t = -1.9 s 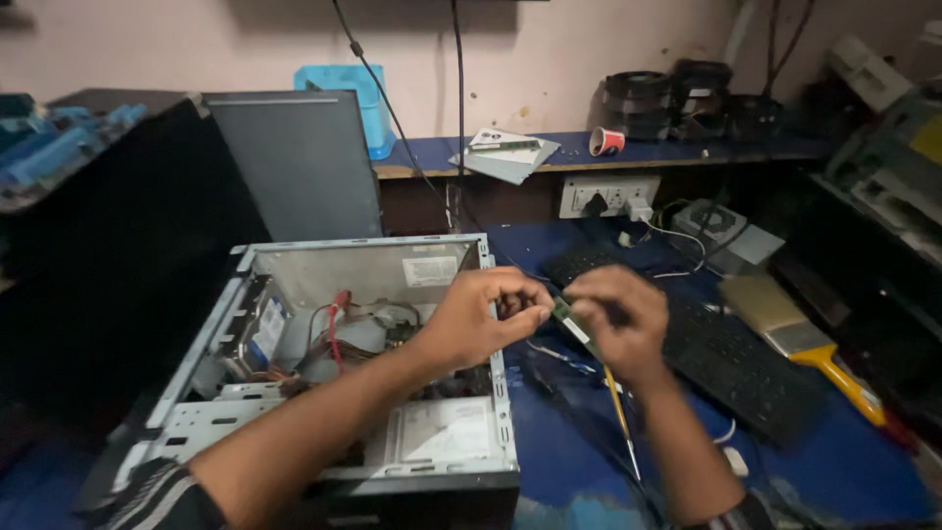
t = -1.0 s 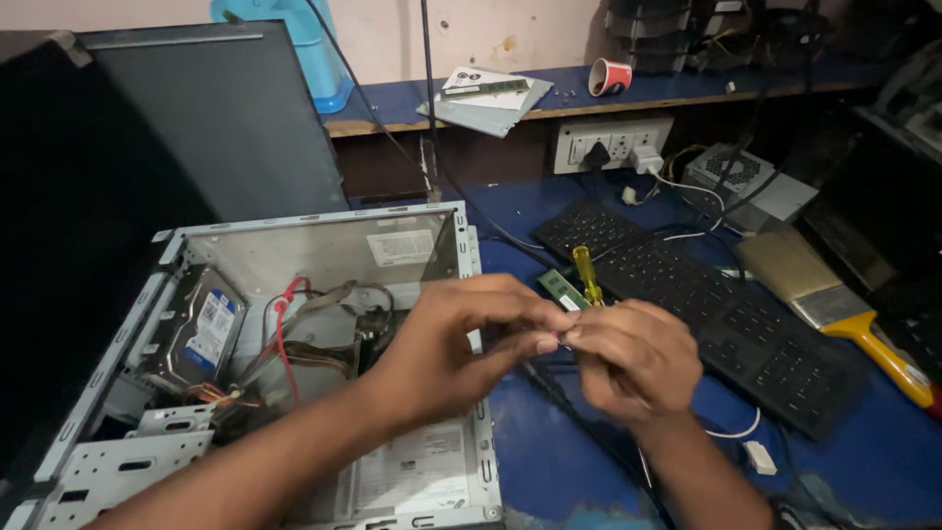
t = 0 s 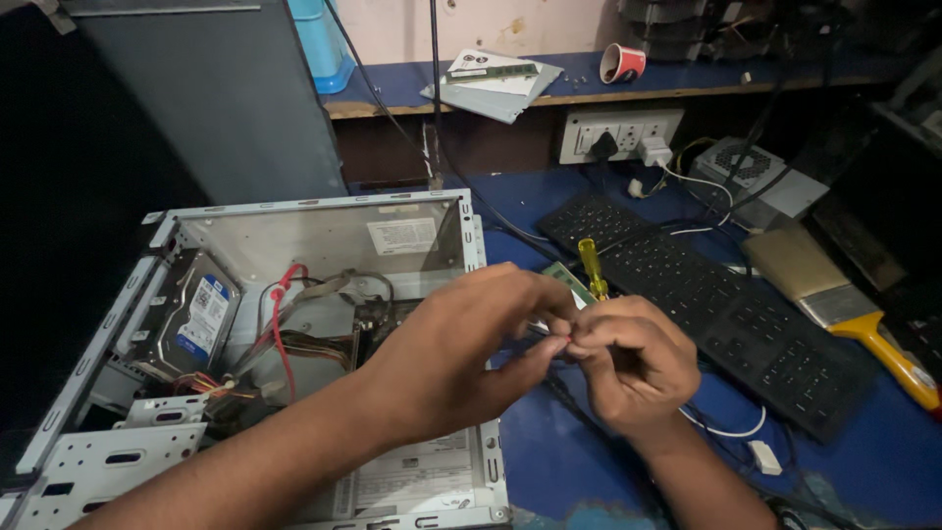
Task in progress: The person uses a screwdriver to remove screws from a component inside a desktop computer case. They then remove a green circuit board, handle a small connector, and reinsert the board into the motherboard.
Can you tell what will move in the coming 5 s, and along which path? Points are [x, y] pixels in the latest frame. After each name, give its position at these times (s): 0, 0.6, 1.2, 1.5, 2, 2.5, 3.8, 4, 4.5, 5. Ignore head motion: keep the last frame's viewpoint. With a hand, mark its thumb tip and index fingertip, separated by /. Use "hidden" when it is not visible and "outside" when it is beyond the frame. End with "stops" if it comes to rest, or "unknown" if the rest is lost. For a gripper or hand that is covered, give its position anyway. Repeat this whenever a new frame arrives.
left hand: [556, 355]/[564, 312] [551, 361]/[560, 311] [556, 358]/[559, 305] [550, 356]/[559, 303] [550, 350]/[565, 324] [547, 334]/[558, 317] [557, 345]/[554, 320] stops
right hand: [575, 332]/[586, 334] [574, 328]/[583, 326] [576, 329]/[582, 328] [572, 330]/[575, 330] [571, 328]/[554, 325] [585, 322]/[585, 321] [598, 332]/[604, 326] [591, 331]/[598, 329] [582, 335]/[584, 327] [585, 341]/[591, 332]

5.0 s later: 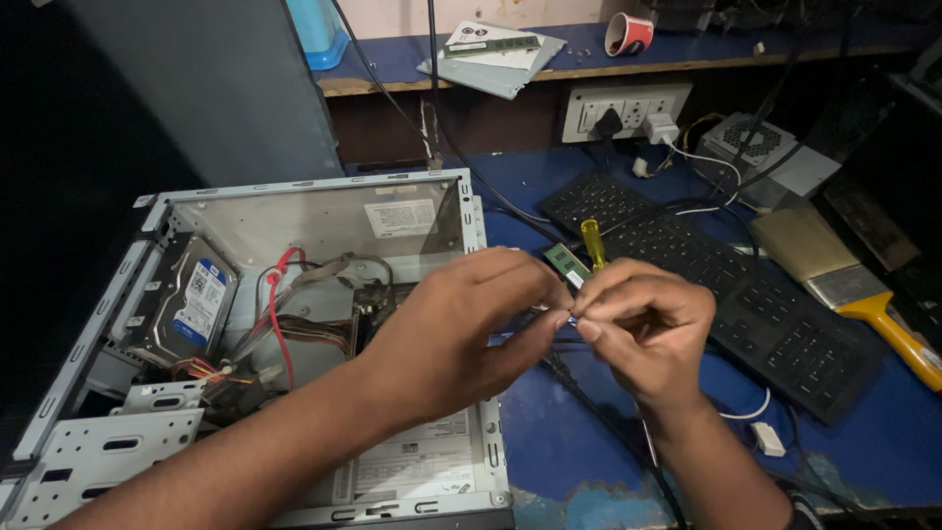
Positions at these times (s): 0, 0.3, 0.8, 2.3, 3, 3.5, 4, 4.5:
tiny red jumper connector: [573, 312] [560, 294] hidden hidden [576, 323] [565, 315] stops
left hand: [554, 330]/[550, 308] [542, 316]/[537, 299] [540, 329]/[528, 305] [552, 339]/[554, 314] [556, 339]/[553, 310] [556, 334]/[561, 297] [561, 325]/[574, 294] [555, 325]/[565, 275]
right hand: [585, 322]/[592, 313] [578, 297]/[591, 295] [540, 428]/[526, 414] [603, 322]/[607, 314] [596, 327]/[610, 314] [587, 317]/[597, 315] [589, 317]/[600, 318] [580, 322]/[598, 314]

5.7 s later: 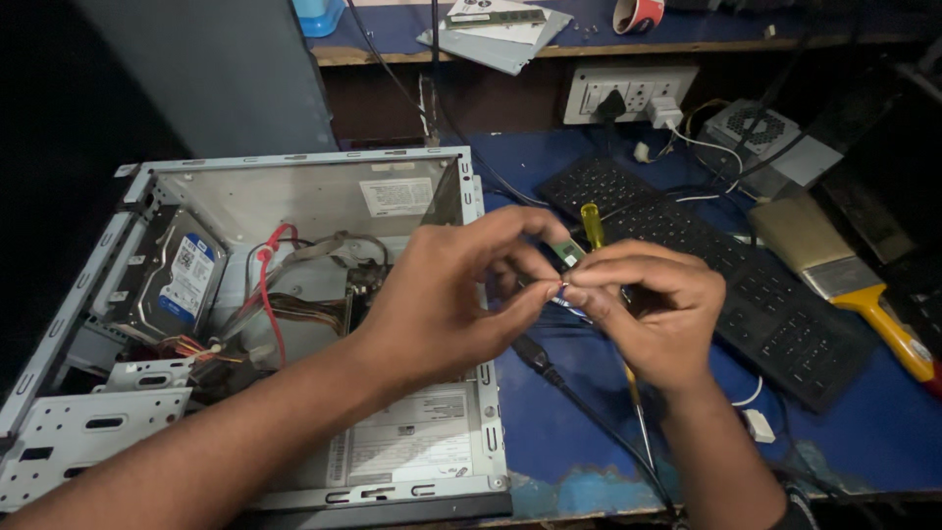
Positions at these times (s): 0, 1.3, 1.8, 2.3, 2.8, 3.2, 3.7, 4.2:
left hand: [548, 295]/[560, 233] [567, 314]/[575, 294] [563, 304]/[568, 281] [554, 295]/[562, 268] [546, 298]/[556, 274] [540, 308]/[553, 274] [550, 306]/[554, 280] [567, 314]/[578, 288]
right hand: [574, 291]/[579, 276] [594, 296]/[644, 285] [592, 290]/[627, 277] [587, 280]/[618, 268] [554, 326]/[545, 307] [517, 373]/[511, 352] [510, 375]/[477, 323] [613, 300]/[608, 308]

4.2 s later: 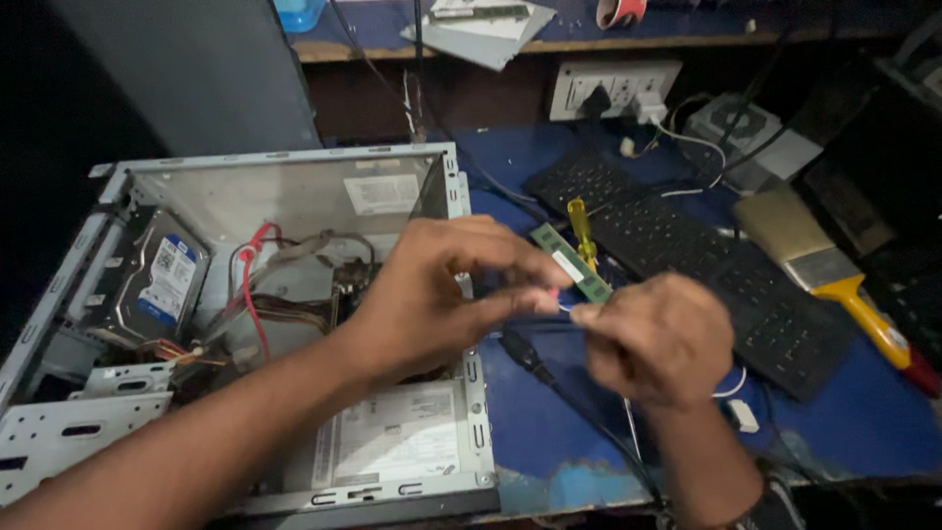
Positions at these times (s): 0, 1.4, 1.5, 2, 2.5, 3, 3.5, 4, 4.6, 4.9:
tiny red jumper connector: [553, 293] [572, 333] [568, 332] [578, 320] [580, 306] [580, 302] [577, 304] [574, 293] [572, 297] [563, 288]
left hand: [552, 308]/[563, 283] [567, 349]/[583, 330] [564, 344]/[582, 325] [557, 327]/[580, 304] [551, 307]/[580, 288] [551, 304]/[577, 293] [553, 318]/[566, 300] [548, 290]/[557, 273] [560, 299]/[569, 280] [551, 292]/[562, 274]
right hand: [598, 294]/[592, 302] [578, 320]/[595, 332] [577, 319]/[591, 329] [579, 316]/[589, 321] [575, 310]/[590, 303] [581, 306]/[597, 297] [584, 303]/[595, 292] [581, 309]/[592, 287] [564, 308]/[581, 306] [561, 302]/[572, 296]

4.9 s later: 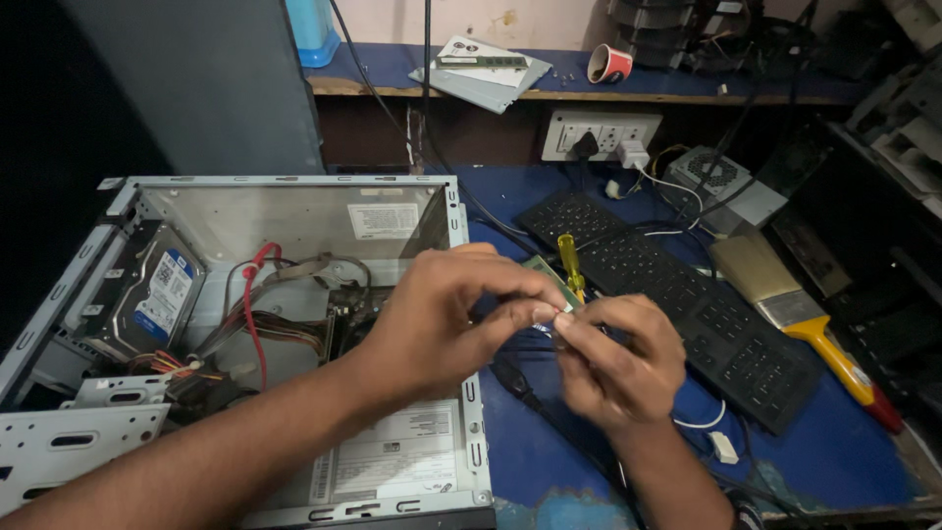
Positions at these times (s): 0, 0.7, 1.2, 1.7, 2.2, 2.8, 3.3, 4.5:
left hand: [548, 318]/[559, 302] [550, 318]/[561, 312] [532, 310]/[518, 269] [464, 204]/[434, 163] [342, 258]/[338, 231] [293, 215]/[290, 172] [287, 206]/[280, 171] [296, 215]/[290, 173]
right hand: [556, 329]/[567, 323] [583, 314]/[574, 311] [551, 312]/[558, 304] [528, 295]/[527, 283] [523, 300]/[521, 288] [398, 268]/[384, 249] [387, 290]/[364, 256] [370, 270]/[370, 253]

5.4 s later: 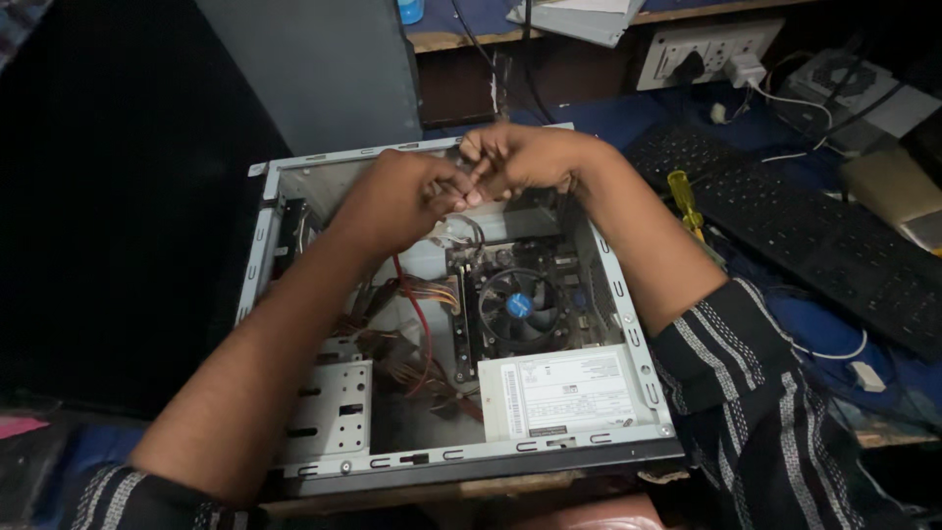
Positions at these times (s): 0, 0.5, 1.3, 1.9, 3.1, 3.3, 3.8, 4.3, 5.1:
left hand: [463, 208]/[473, 192] [461, 175]/[460, 161] [525, 206]/[527, 200] [518, 240]/[519, 234] [518, 241]/[514, 241] [516, 245]/[511, 243] [508, 248]/[519, 238] [506, 255]/[512, 243] [448, 151]/[442, 106]
right hand: [468, 204]/[470, 171] [483, 146]/[497, 136] [649, 198]/[653, 187] [627, 221]/[639, 205] [635, 218]/[644, 199] [635, 218]/[644, 200] [636, 221]/[641, 202] [639, 304]/[626, 272] [601, 270]/[620, 268]

